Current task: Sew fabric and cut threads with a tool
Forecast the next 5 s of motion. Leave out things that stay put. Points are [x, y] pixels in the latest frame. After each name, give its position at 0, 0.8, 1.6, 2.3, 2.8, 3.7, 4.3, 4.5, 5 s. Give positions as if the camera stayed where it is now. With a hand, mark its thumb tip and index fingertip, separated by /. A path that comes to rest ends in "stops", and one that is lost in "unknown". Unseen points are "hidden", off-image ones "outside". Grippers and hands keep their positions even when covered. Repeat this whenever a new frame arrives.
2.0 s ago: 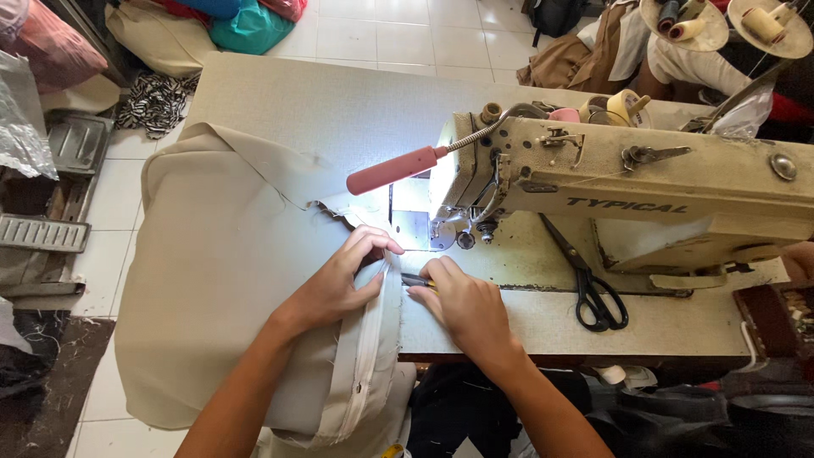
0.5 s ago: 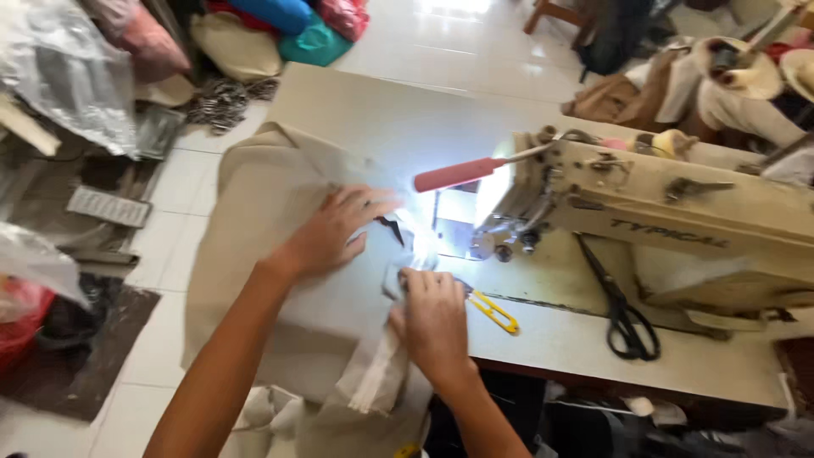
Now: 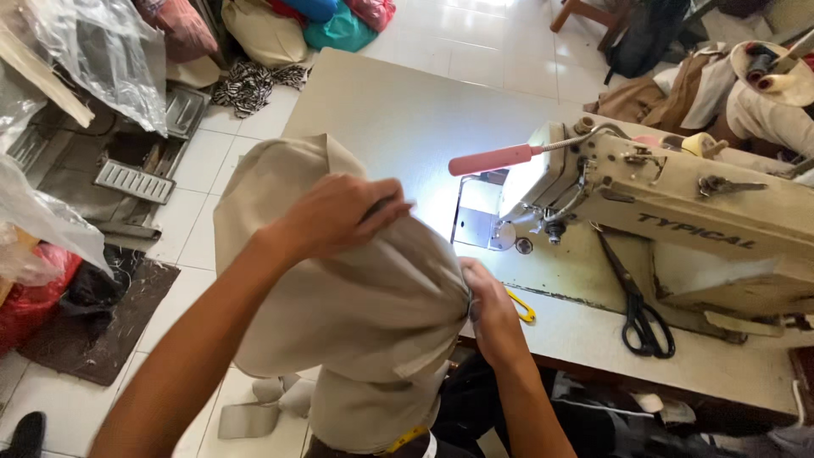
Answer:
beige fabric cover with zipper: [350, 286] [316, 374] [313, 388] [323, 406] [269, 384] [278, 390] [316, 385] [316, 384] [323, 388]
left hand: [406, 213]/[391, 211] [270, 412]/[281, 402] [246, 397]/[210, 403] outside/[246, 454] [210, 420]/[197, 421] [200, 414]/[171, 412] [232, 406]/[197, 402] [230, 414]/[230, 402] [277, 420]/[292, 420]
right hand: [460, 289]/[440, 280] [381, 382]/[385, 377] [398, 384]/[382, 369] [379, 429]/[373, 400] [347, 394]/[364, 375] [358, 417]/[336, 399] [446, 362]/[464, 358] [455, 346]/[468, 345] [341, 435]/[350, 417]

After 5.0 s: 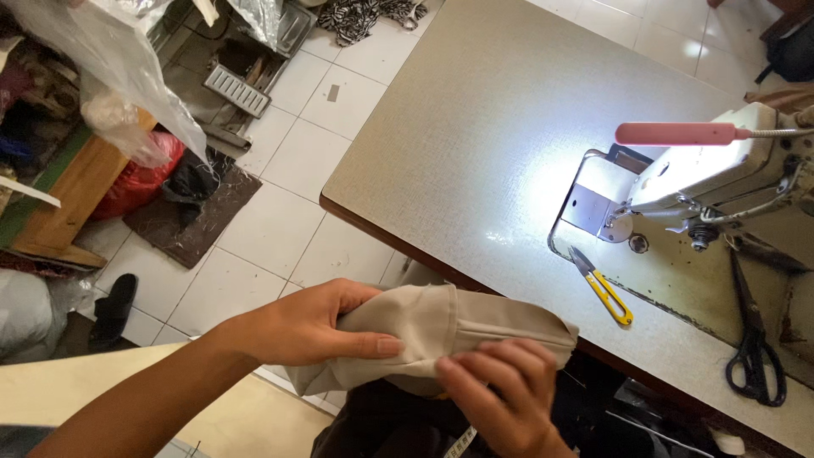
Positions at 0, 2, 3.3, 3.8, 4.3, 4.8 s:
beige fabric cover with zipper: [432, 331] [441, 347] [452, 341] [429, 334] [441, 339] [432, 361]
left hand: [395, 349]/[398, 351] [411, 378]/[415, 359] [433, 362]/[434, 342] [439, 374]/[421, 359] [387, 360]/[396, 324] [347, 416]/[370, 380]
right hand: [436, 379]/[452, 366] [443, 430]/[462, 410] [481, 426]/[497, 446] [450, 385]/[461, 388] [519, 369]/[543, 347] [491, 396]/[493, 392]

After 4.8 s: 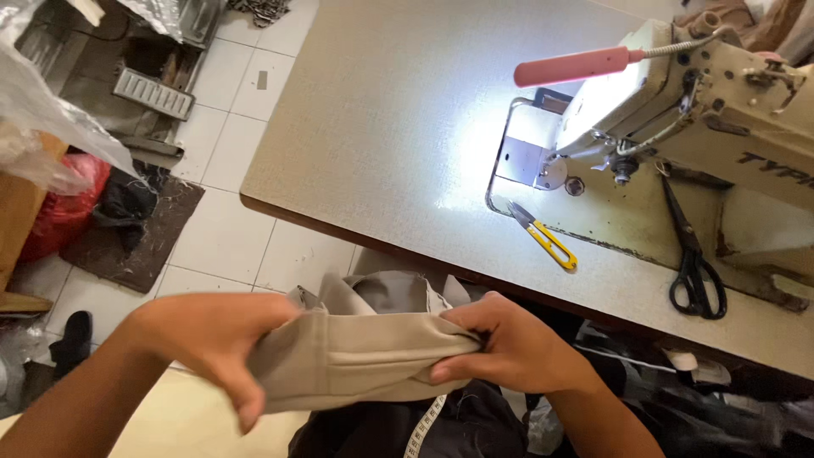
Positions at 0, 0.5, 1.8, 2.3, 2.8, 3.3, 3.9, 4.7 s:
beige fabric cover with zipper: [362, 354] [297, 328] [351, 343] [360, 346] [362, 346] [353, 343] [347, 339] [307, 334]
left hand: [261, 436]/[302, 385] [183, 372]/[201, 358] [391, 354]/[407, 330] [389, 356]/[396, 327] [387, 356]/[392, 327] [382, 363]/[376, 337] [313, 319]/[324, 325] [247, 295]/[194, 300]
right hand: [428, 377]/[435, 369] [399, 321]/[402, 331] [414, 357]/[424, 338] [437, 339]/[446, 347] [420, 348]/[435, 335] [536, 291]/[524, 305] [413, 330]/[424, 308] [413, 279]/[397, 300]

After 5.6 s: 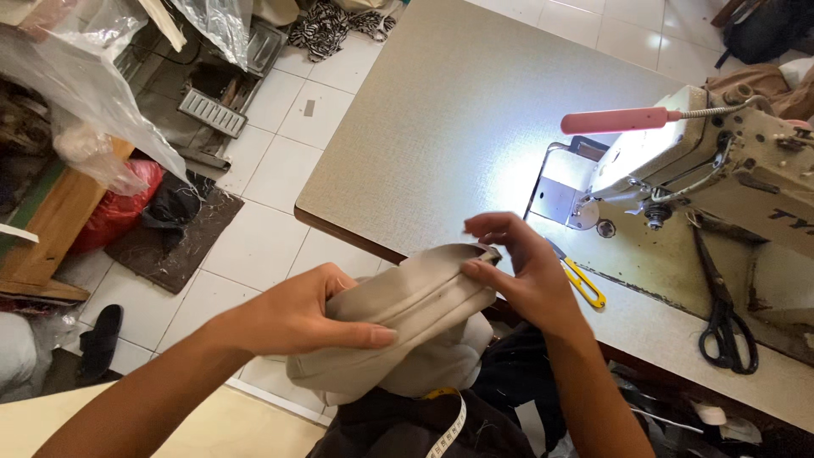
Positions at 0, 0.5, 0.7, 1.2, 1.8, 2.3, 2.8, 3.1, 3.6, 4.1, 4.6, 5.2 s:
beige fabric cover with zipper: [394, 312] [395, 320] [393, 321] [391, 318] [241, 271] [183, 299] [228, 296] [242, 304] [337, 276] [443, 287] [478, 283] [263, 153]
left hand: [387, 342]/[358, 354] [410, 343]/[347, 347] [412, 347]/[358, 357] [383, 336]/[348, 350] [135, 251]/[151, 248] [66, 297]/[61, 308] [114, 281]/[138, 268] [130, 285]/[157, 278] [285, 235]/[309, 241] [420, 194]/[417, 213] [328, 261]/[342, 270] outside
right hand: [467, 270]/[470, 227] [431, 351]/[438, 338] [436, 350]/[442, 349] [548, 282]/[541, 296] [355, 261]/[354, 247] [319, 299]/[335, 306] [324, 353]/[301, 312] [342, 367]/[321, 324] [492, 256]/[456, 232] [546, 289]/[512, 268] [654, 211]/[600, 203] [478, 51]/[458, 85]

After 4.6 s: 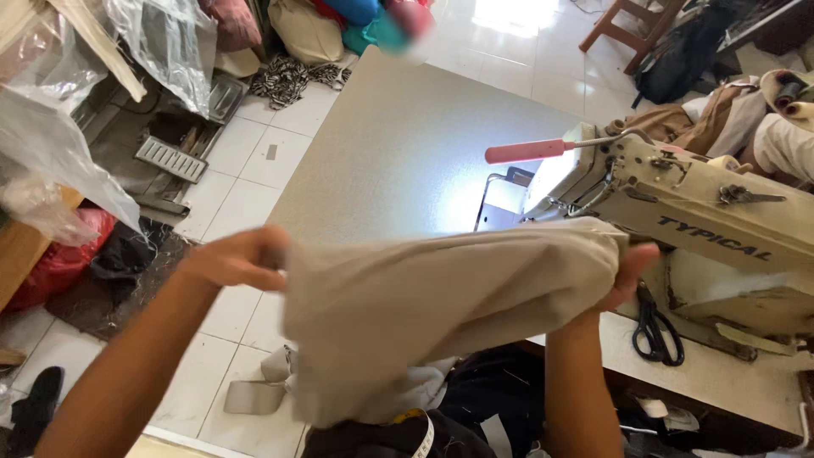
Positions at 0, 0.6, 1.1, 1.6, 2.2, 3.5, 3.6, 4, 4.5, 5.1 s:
beige fabric cover with zipper: [426, 299] [220, 191] outside [108, 176] [113, 261] [177, 368] [181, 367] [196, 353] [170, 353] [196, 364]
left hand: [284, 287]/[298, 295] outside unknown
right hand: [570, 227]/[528, 222] [406, 101]/[396, 127] [266, 9]/outside [268, 16]/[257, 12] [235, 224]/[221, 210] [251, 331]/[246, 304] [251, 318]/[249, 301] [274, 337]/[242, 294] [311, 328]/[309, 321] [311, 358]/[279, 347]

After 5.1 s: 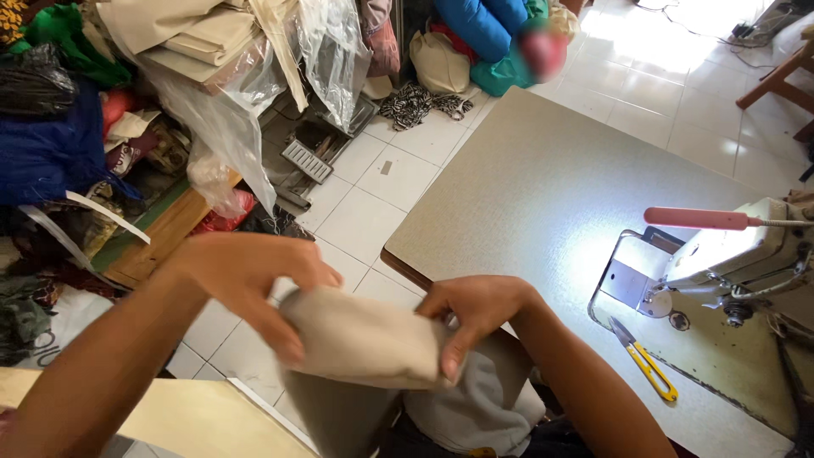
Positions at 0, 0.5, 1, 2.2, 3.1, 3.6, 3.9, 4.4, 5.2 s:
beige fabric cover with zipper: [362, 350] [364, 348] [296, 327] [342, 304] [378, 342] [363, 342] [355, 350] [356, 359] [294, 320]
left hand: [295, 358]/[302, 346] [282, 349]/[337, 340] [207, 292]/[188, 296] [202, 276]/[213, 275] [340, 355]/[319, 344] [297, 337]/[264, 310] [254, 290]/[299, 293] [310, 362]/[305, 348] [95, 311]/[126, 275]
right hand: [447, 373]/[410, 354] [387, 324]/[388, 330] [412, 360]/[424, 348] [444, 311]/[425, 305] [424, 327]/[425, 324] [457, 386]/[441, 374] [420, 338]/[410, 338] [414, 367]/[398, 358] [491, 349]/[491, 342]

